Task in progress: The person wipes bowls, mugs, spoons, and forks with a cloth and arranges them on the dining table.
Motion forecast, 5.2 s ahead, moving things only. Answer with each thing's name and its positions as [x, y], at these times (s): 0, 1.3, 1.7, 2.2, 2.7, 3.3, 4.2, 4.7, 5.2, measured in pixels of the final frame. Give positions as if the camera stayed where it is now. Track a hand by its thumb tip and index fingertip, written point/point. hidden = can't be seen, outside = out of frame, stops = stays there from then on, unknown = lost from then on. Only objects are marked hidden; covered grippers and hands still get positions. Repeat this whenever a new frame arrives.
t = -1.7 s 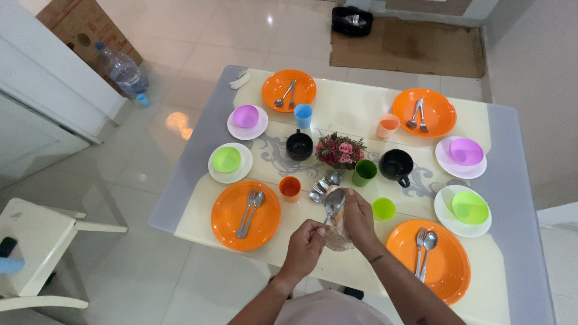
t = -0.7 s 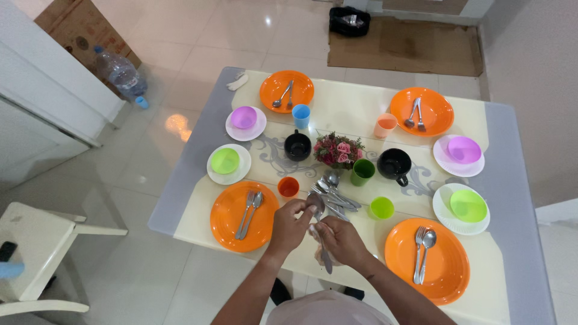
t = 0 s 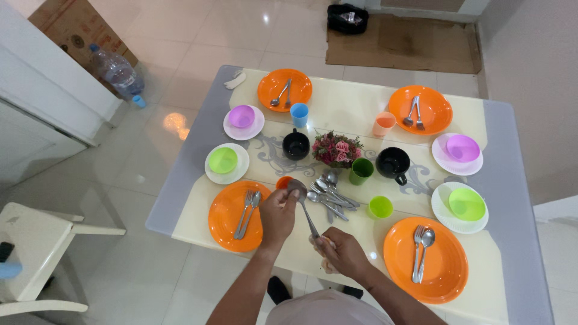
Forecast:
orange checked cloth: [328, 260] [344, 247] stops
large metal spoon: [305, 210] [368, 174] [381, 149] [369, 159] [366, 156] [363, 154] [361, 150] stops
metal spoon: hidden hidden hidden hidden hidden hidden [325, 187] [323, 195] [318, 212]
left hand: [296, 192]/[295, 193] [325, 208]/[323, 198] [295, 230]/[296, 226] [297, 235]/[298, 231] [297, 238]/[297, 234] [297, 239]/[297, 234] [280, 246]/[282, 242] [280, 247]/[282, 243] [317, 227]/[316, 225]
right hand: [318, 239]/[320, 244] [371, 171]/[369, 173] [386, 145]/[382, 149] [369, 157]/[374, 158] [367, 161]/[369, 158] [368, 159]/[371, 152] [334, 201]/[338, 197] [335, 210]/[334, 202] [328, 231]/[329, 220]

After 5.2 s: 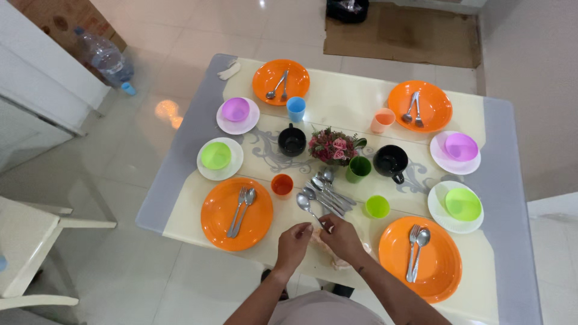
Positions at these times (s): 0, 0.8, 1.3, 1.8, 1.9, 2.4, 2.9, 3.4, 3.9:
orange checked cloth: [340, 256] [326, 241] [323, 222] [316, 220] [317, 221] [321, 220] [309, 219] [288, 218] [259, 224]
metal spoon: [312, 212] [295, 217] [308, 230] hidden hidden hidden hidden hidden hidden
left hand: [310, 228]/[310, 225] [293, 227]/[300, 229] [304, 238]/[309, 235] [310, 242]/[315, 239] [311, 242]/[315, 240] [313, 241]/[316, 239] [306, 244]/[310, 239] [278, 243]/[283, 242] [256, 254]/[264, 251]
right hand: [322, 232]/[322, 220] [337, 255]/[327, 233] [338, 214]/[327, 206] [321, 222]/[318, 211] [322, 220]/[318, 211] [324, 214]/[324, 207] [315, 219]/[311, 209] [288, 216]/[284, 209] [260, 225]/[253, 220]

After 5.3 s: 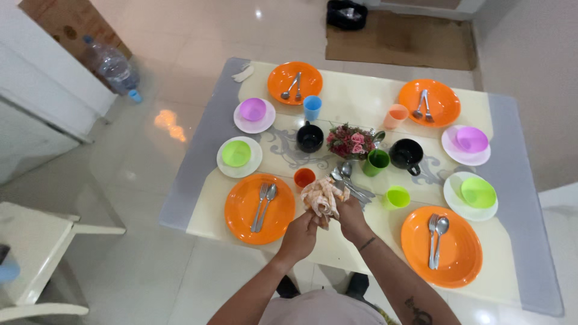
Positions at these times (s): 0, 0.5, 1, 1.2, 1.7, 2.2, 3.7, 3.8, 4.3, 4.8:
orange checked cloth: [323, 198] [336, 207] [357, 240] [363, 257] [367, 277] [360, 272] [323, 212] [316, 223] [322, 228] [350, 220]
metal spoon: hidden [324, 230] [346, 268] [350, 285] [354, 312] hidden hidden [314, 199] [316, 201] [343, 189]
left hand: [316, 218]/[322, 215] [322, 233]/[323, 239] [342, 275]/[344, 278] [348, 292]/[349, 296] [355, 318]/[358, 320] [356, 309]/[362, 309] [297, 198]/[297, 195] [301, 195]/[299, 185] [315, 191]/[315, 191] [338, 173]/[336, 172]
right hand: [332, 196]/[325, 194] [342, 204]/[340, 199] [363, 239]/[359, 233] [370, 254]/[366, 247] [377, 278]/[371, 269] [372, 270]/[366, 261] [329, 204]/[325, 202] [319, 214]/[316, 213] [323, 219]/[319, 220] [352, 211]/[345, 213]

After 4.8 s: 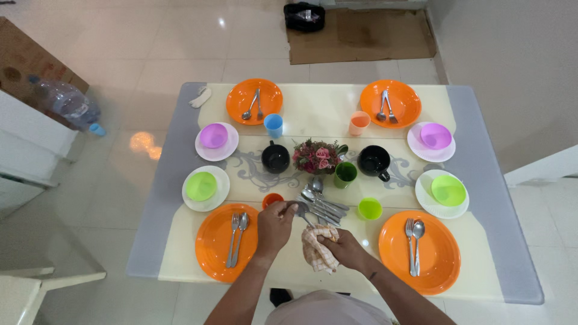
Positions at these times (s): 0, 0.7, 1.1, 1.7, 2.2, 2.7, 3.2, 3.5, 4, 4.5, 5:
orange checked cloth: [320, 247] [346, 254] [361, 257] [369, 251] [366, 245] [361, 247] [366, 253] [368, 255] [363, 254] [350, 237] [343, 202]
metal spoon: [306, 218] [323, 166] [340, 160] [341, 165] [336, 166] hidden hidden hidden hidden hidden hidden
metal spoon: hidden hidden hidden hidden hidden hidden hidden hidden hidden [317, 180] [305, 207]
left hand: [296, 206]/[294, 203] [305, 156]/[304, 154] [330, 154]/[327, 153] [337, 160]/[334, 159] [336, 165]/[330, 162] [321, 189]/[320, 189] [337, 203]/[342, 198] [334, 206]/[340, 203] [333, 195]/[340, 187] [321, 180]/[318, 173] [294, 214]/[289, 215]
right hand: [320, 238]/[315, 239] [347, 246]/[343, 249] [363, 248]/[358, 252] [371, 242]/[367, 246] [368, 238]/[363, 241] [363, 240]/[359, 242] [367, 245]/[363, 246] [370, 247]/[366, 248] [366, 246]/[363, 250] [353, 233]/[348, 228] [352, 205]/[344, 195]

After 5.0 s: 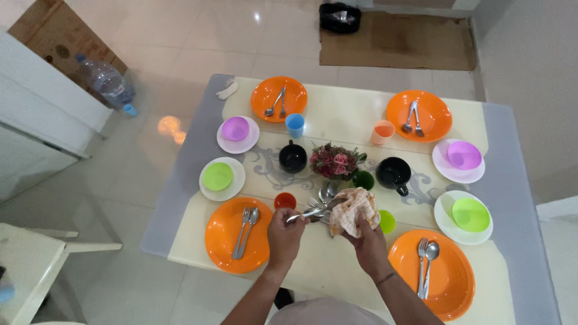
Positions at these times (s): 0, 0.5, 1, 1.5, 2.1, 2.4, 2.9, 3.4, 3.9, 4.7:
orange checked cloth: [354, 211] [333, 217] [336, 231] [333, 233] [339, 233] [329, 232] [334, 231] [332, 223] [352, 204] [331, 221]
metal spoon: [313, 211] [315, 246] [317, 252] [314, 255] [320, 251] [312, 254] [317, 251] [316, 247] [322, 230] [323, 232]
left hand: [302, 217]/[297, 217] [310, 257]/[315, 245] [311, 264]/[314, 258] [314, 259]/[313, 252] [314, 262]/[314, 255] [310, 257]/[311, 251] [313, 260]/[312, 254] [312, 256]/[311, 252] [306, 254]/[307, 249] [313, 249]/[313, 246]
right hand: [363, 216]/[356, 204] [330, 224]/[329, 210] [335, 229]/[331, 222] [328, 235]/[325, 224] [340, 228]/[336, 225] [327, 235]/[324, 225] [335, 225]/[330, 223] [331, 224]/[327, 218] [354, 202]/[349, 195] [335, 220]/[329, 213]

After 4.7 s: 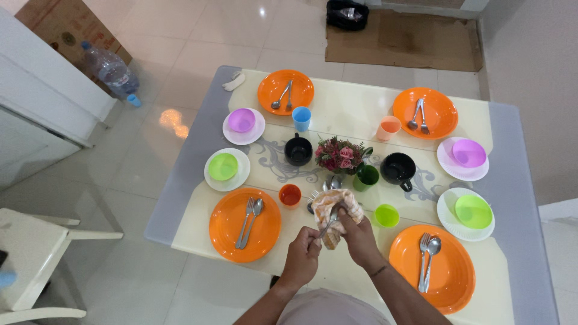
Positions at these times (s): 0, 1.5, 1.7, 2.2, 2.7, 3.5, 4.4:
orange checked cloth: [337, 213] [328, 235] [330, 233] [345, 236] [379, 238] [428, 246] [431, 242]
metal spoon: [329, 224] [330, 243] [327, 233] [330, 221] [344, 194] [373, 168] [366, 173]
left hand: [318, 241]/[319, 238] [319, 213]/[319, 208] [319, 212]/[318, 208] [314, 198]/[314, 196] [323, 178]/[322, 179] [366, 164]/[361, 166] [364, 172]/[361, 172]
right hand: [341, 212]/[335, 206] [329, 243]/[329, 238] [328, 241]/[329, 238] [342, 243]/[342, 234] [377, 238]/[375, 231] [428, 245]/[426, 241] [431, 241]/[429, 238]

